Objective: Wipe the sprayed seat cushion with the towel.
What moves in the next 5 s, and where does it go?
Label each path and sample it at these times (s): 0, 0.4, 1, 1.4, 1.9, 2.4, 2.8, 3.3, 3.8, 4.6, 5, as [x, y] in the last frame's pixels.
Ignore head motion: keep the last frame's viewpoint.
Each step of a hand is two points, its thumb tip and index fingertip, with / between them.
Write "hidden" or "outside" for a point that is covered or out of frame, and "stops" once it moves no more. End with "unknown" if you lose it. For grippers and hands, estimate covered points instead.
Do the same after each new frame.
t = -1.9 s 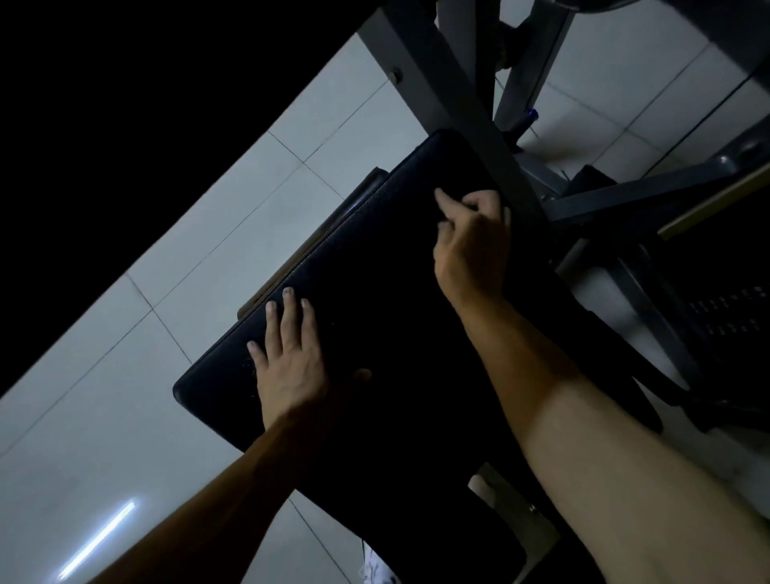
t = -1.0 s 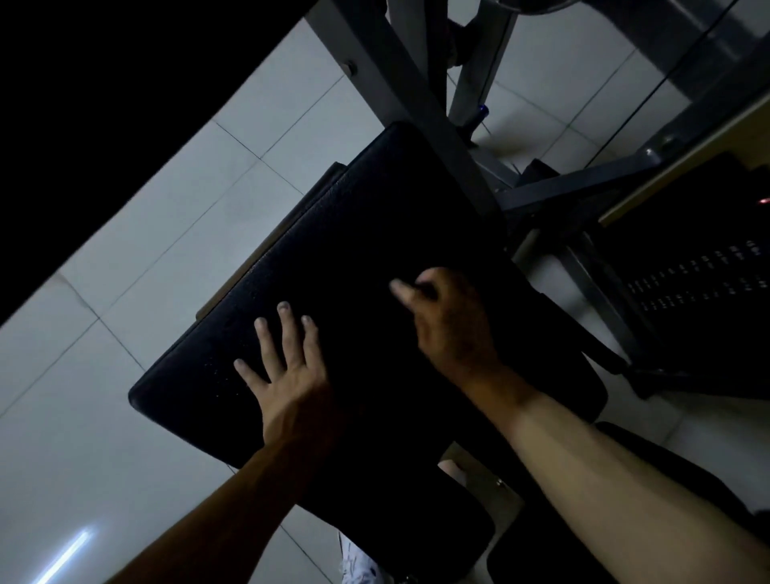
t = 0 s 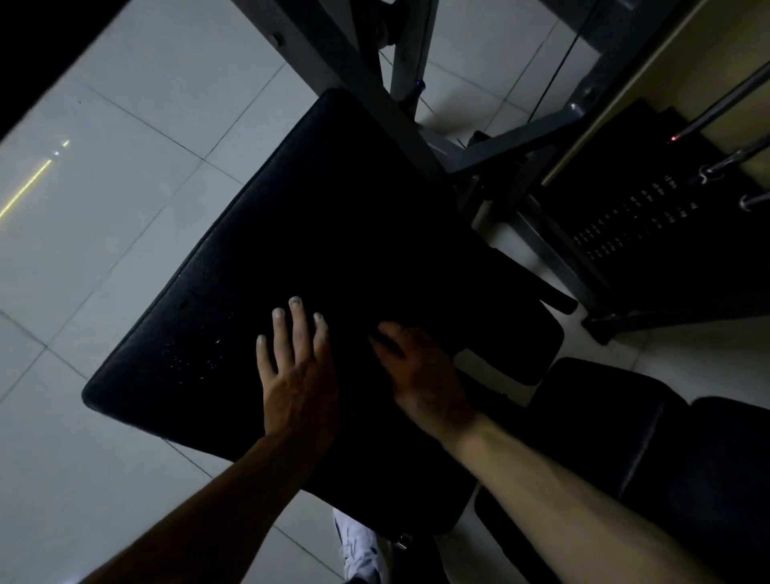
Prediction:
small black towel: [387, 344] [393, 355] [402, 396] [433, 380] [358, 372] [314, 336] [310, 273] [262, 270] [178, 299] [184, 269] [247, 260]
left hand: [351, 382]/[314, 312] [362, 387]/[313, 312] [373, 412]/[377, 332] [378, 414]/[378, 333] [284, 409]/[236, 343] [264, 408]/[219, 341] [209, 425]/[151, 350] [222, 423]/[156, 350] [222, 426]/[155, 358] [195, 446]/[116, 394] [216, 442]/[113, 391]
right hand: [394, 365]/[374, 335] [393, 359]/[389, 331] [389, 408]/[392, 372] [422, 384]/[425, 350] [352, 368]/[353, 342] [318, 342]/[316, 315] [310, 280]/[313, 256] [266, 285]/[256, 256] [197, 312]/[179, 294] [211, 280]/[188, 255] [255, 276]/[243, 239]

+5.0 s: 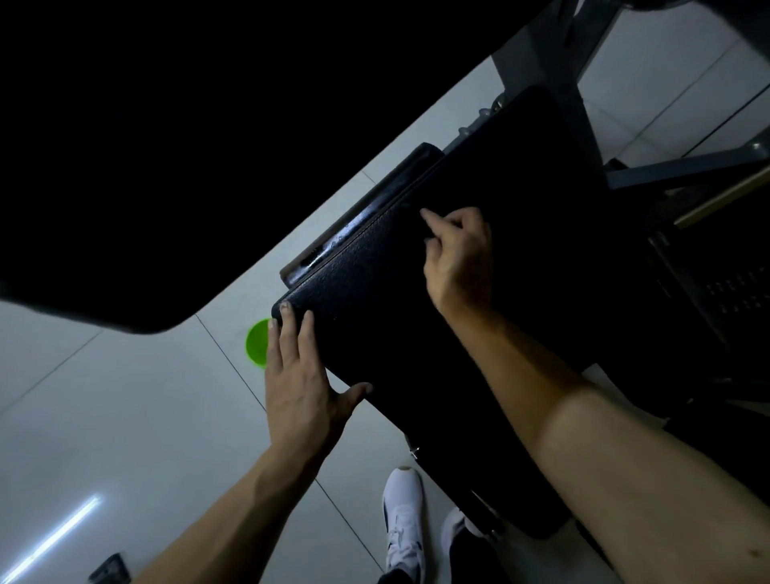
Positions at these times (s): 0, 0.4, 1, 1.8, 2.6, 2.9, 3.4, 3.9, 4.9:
small black towel: [431, 224] [424, 259] [463, 279] [455, 374] [502, 409] [525, 399] [532, 423] [533, 436] [488, 471]
left hand: [369, 380]/[302, 310] [368, 380]/[304, 311] [390, 401]/[360, 321] [388, 402]/[361, 321] [436, 436]/[424, 366] [468, 491]/[473, 420] [471, 482]/[475, 420] [473, 484]/[476, 418] [430, 481]/[466, 426]
right hand: [434, 240]/[433, 205] [438, 274]/[427, 241] [477, 298]/[469, 265] [463, 378]/[444, 358] [517, 428]/[495, 398] [545, 412]/[523, 386] [545, 442]/[522, 410] [553, 457]/[526, 429] [486, 483]/[491, 448]

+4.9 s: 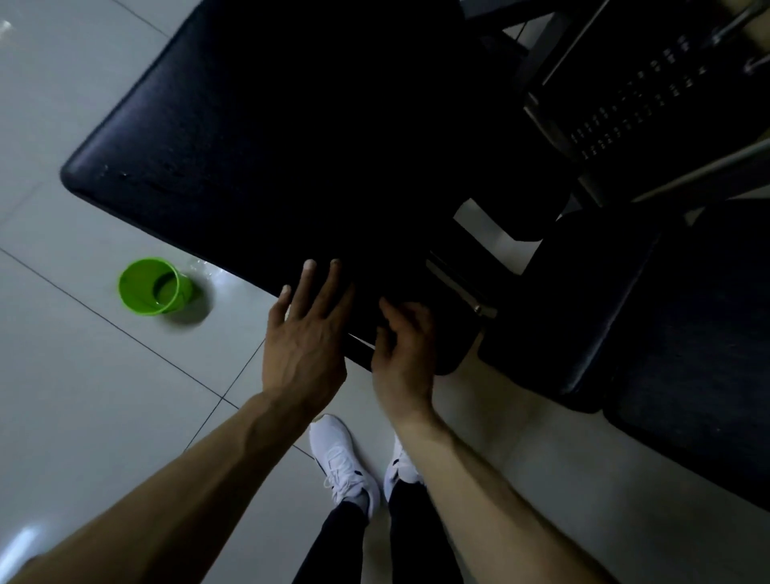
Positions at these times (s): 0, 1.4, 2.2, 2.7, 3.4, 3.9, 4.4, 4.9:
small black towel: [383, 318] [254, 151] [90, 169] [113, 154] [80, 183] [172, 218] [232, 234] [369, 301]
left hand: [327, 343]/[349, 275] [201, 224]/[51, 157] [191, 226]/[38, 174] [200, 239]/[83, 181] [142, 265]/[162, 244] [127, 213]/[161, 234] [197, 240]/[237, 263] [283, 281]/[298, 292]
right hand: [383, 330]/[382, 295] [266, 162]/[239, 141] [113, 173]/[94, 166] [134, 154]/[96, 145] [108, 182]/[80, 180] [183, 218]/[179, 217] [238, 237]/[237, 232] [382, 305]/[364, 311]

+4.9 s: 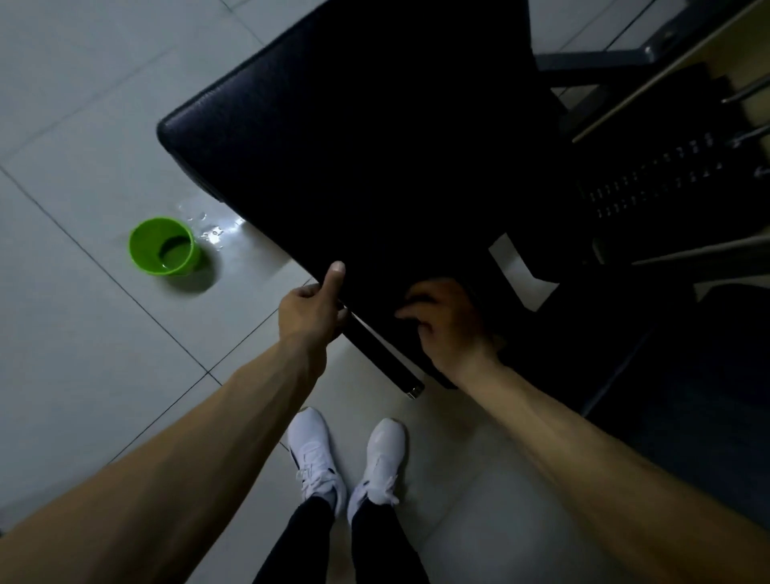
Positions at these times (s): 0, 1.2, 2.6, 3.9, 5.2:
small black towel: [409, 307] [454, 386] [405, 363] [289, 264] [156, 139]
left hand: [336, 272]/[344, 285] [396, 363]/[422, 308] [423, 368]/[413, 356] [307, 272]/[295, 257] [164, 156]/[146, 126]
right hand: [423, 314]/[400, 315] [465, 407]/[452, 380] [457, 357]/[428, 319] [339, 275]/[298, 233] [248, 196]/[212, 130]

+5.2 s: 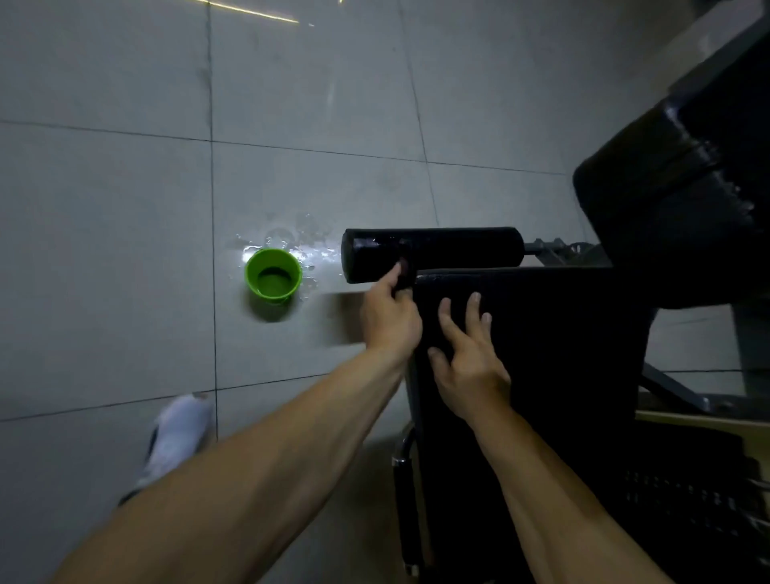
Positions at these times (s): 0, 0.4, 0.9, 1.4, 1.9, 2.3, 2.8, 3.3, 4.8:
small black towel: [403, 275] [417, 257] [446, 266] [491, 264] [537, 264] [563, 270] [576, 264] [621, 269] [486, 270]
left hand: [402, 289]/[401, 262] [404, 274]/[427, 254] [423, 271]/[453, 270] [471, 267]/[502, 271] [527, 261]/[555, 258] [549, 264]/[581, 262] [560, 263]/[587, 263] [613, 264]/[628, 268] [474, 264]/[502, 266]
right hand: [433, 348]/[443, 296] [440, 271]/[469, 265] [436, 286]/[480, 279] [448, 292]/[468, 282] [528, 281]/[559, 273] [530, 281]/[555, 274] [567, 277]/[588, 280] [577, 285]/[596, 286] [492, 293]/[514, 294]

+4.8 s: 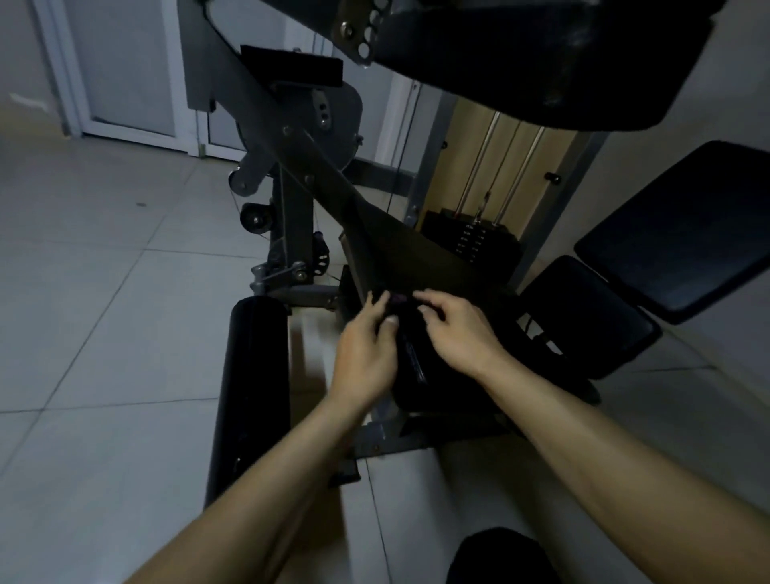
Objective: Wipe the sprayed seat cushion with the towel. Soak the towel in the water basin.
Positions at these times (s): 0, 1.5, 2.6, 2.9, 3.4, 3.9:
small black towel: [397, 305] outside outside outside outside outside
left hand: [390, 315]/[392, 289] outside/[276, 583] outside outside outside outside
right hand: [422, 304]/[415, 287] [282, 536]/outside outside outside outside outside

